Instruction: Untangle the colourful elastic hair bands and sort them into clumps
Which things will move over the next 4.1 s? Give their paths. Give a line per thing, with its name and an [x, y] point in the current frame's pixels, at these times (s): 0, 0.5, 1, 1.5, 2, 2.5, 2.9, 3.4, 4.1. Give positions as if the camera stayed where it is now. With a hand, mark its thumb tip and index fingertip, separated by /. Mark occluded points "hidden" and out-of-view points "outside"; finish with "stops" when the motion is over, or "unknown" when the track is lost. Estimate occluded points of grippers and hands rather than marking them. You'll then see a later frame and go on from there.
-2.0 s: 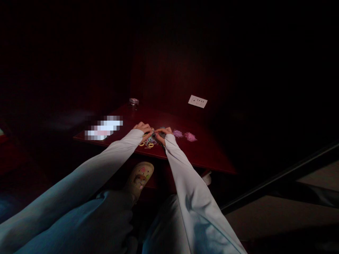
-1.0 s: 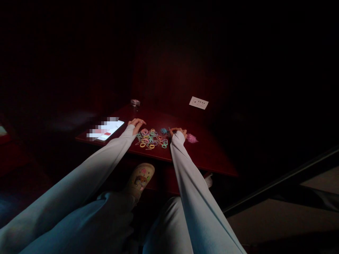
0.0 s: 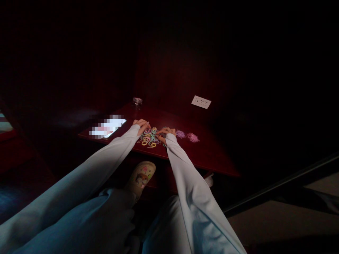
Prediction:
small purple hair band: hidden hidden hidden [155, 131] [155, 131] [171, 129] [171, 127] hidden hidden
left hand: [147, 121]/[149, 129] [149, 122]/[150, 131] [154, 129]/[151, 132] [154, 131]/[152, 133] [153, 129]/[152, 132] [151, 128]/[152, 129] [150, 126]/[151, 128] [151, 127]/[151, 132] [151, 130]/[150, 135]
right hand: [155, 135]/[155, 134] [157, 133]/[157, 133] [157, 132]/[157, 132] [155, 131]/[155, 132] [154, 131]/[155, 133] [170, 127]/[170, 130] [171, 125]/[170, 129] [159, 130]/[157, 132] [156, 133]/[157, 134]

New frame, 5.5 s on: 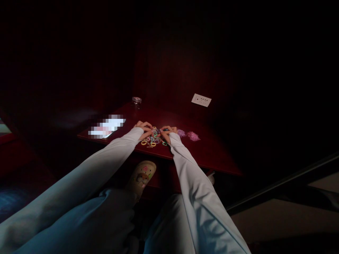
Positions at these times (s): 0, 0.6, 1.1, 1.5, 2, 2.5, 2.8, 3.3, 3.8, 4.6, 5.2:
right hand: [159, 129]/[157, 136] [157, 135]/[157, 135] [155, 134]/[157, 135] [155, 133]/[156, 134] [155, 133]/[157, 133] [157, 131]/[155, 131] [156, 133]/[155, 133] [155, 135]/[156, 136] [155, 132]/[155, 134] stops

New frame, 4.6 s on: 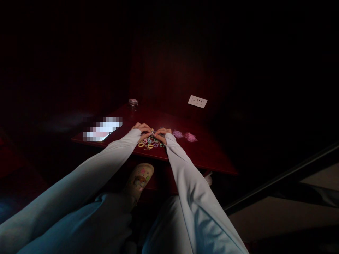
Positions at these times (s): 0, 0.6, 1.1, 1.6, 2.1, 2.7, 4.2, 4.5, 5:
small purple hair band: hidden hidden hidden hidden hidden hidden hidden [148, 132] [160, 127]
left hand: [151, 134]/[151, 134] [151, 134]/[150, 135] [151, 134]/[150, 135] [149, 130]/[147, 133] [149, 131]/[147, 132] [148, 130]/[146, 133] [144, 123]/[142, 134] [143, 122]/[143, 133] [145, 130]/[143, 134]
right hand: [151, 134]/[153, 135] [151, 134]/[153, 135] [152, 134]/[152, 136] [156, 133]/[156, 135] [160, 129]/[161, 131] [165, 127]/[166, 130] [146, 134]/[146, 134] [148, 132]/[149, 133] [160, 125]/[159, 128]

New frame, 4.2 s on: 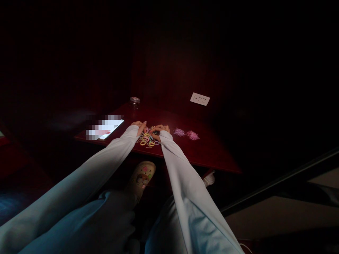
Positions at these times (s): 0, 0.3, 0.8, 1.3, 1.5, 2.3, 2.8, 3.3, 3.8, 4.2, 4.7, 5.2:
small purple hair band: hidden [149, 130] [162, 125] [169, 127] hidden hidden hidden hidden hidden hidden hidden hidden
left hand: [145, 121]/[144, 132] [145, 121]/[145, 132] [147, 128]/[145, 132] [150, 132]/[146, 130] [147, 135]/[147, 128] [146, 133]/[147, 129] [145, 130]/[146, 129] [147, 127]/[148, 128] [147, 128]/[148, 129] [148, 129]/[149, 129] [148, 127]/[149, 127] [147, 133]/[149, 129]
right hand: [148, 133]/[148, 132] [150, 130]/[151, 131] [161, 123]/[161, 127] [167, 124]/[168, 127] [160, 125]/[160, 125] [149, 132]/[152, 133] [149, 131]/[151, 133] [151, 129]/[152, 130] [152, 131]/[152, 132] [150, 128]/[152, 130] [158, 125]/[159, 128] [165, 124]/[165, 125]

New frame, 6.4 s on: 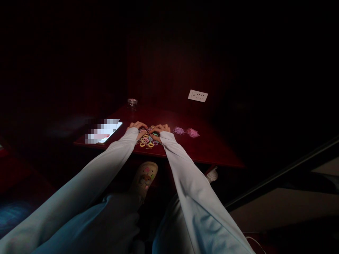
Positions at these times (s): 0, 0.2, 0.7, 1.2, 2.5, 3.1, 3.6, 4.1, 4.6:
small purple hair band: hidden hidden hidden hidden [151, 127] [150, 127] [175, 122] hidden hidden
small pink hair band: hidden hidden hidden hidden [150, 127] [149, 127] [147, 125] [139, 119] hidden
left hand: [145, 132]/[147, 130] [145, 132]/[146, 130] [144, 131]/[147, 130] [144, 130]/[146, 130] [148, 129]/[148, 130] [148, 129]/[147, 133] [143, 123]/[147, 126] [138, 118]/[145, 125] [132, 113]/[143, 122]
right hand: [149, 135]/[148, 133] [150, 133]/[150, 133] [148, 132]/[150, 133] [148, 133]/[150, 134] [151, 126]/[152, 129] [151, 124]/[150, 129] [178, 121]/[176, 124] [163, 124]/[163, 123] [152, 125]/[150, 128]

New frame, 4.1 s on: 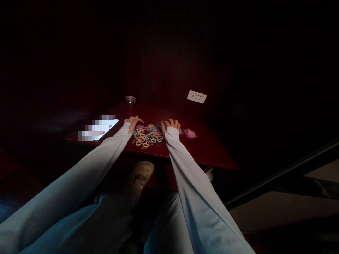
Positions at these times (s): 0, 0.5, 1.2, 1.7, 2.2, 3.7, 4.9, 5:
tangled pile of colourful hair bands: [147, 136] [143, 137] [143, 137] [142, 136] [140, 134] [142, 136] stops
left hand: [135, 116]/[142, 123] [129, 111]/[140, 121] unknown
right hand: [161, 123]/[160, 122] [149, 124]/[148, 127] [151, 130]/[149, 129] [142, 137]/[142, 131] [136, 137]/[137, 136] [147, 129]/[147, 130] [145, 126]/[145, 129] [145, 126]/[145, 129]

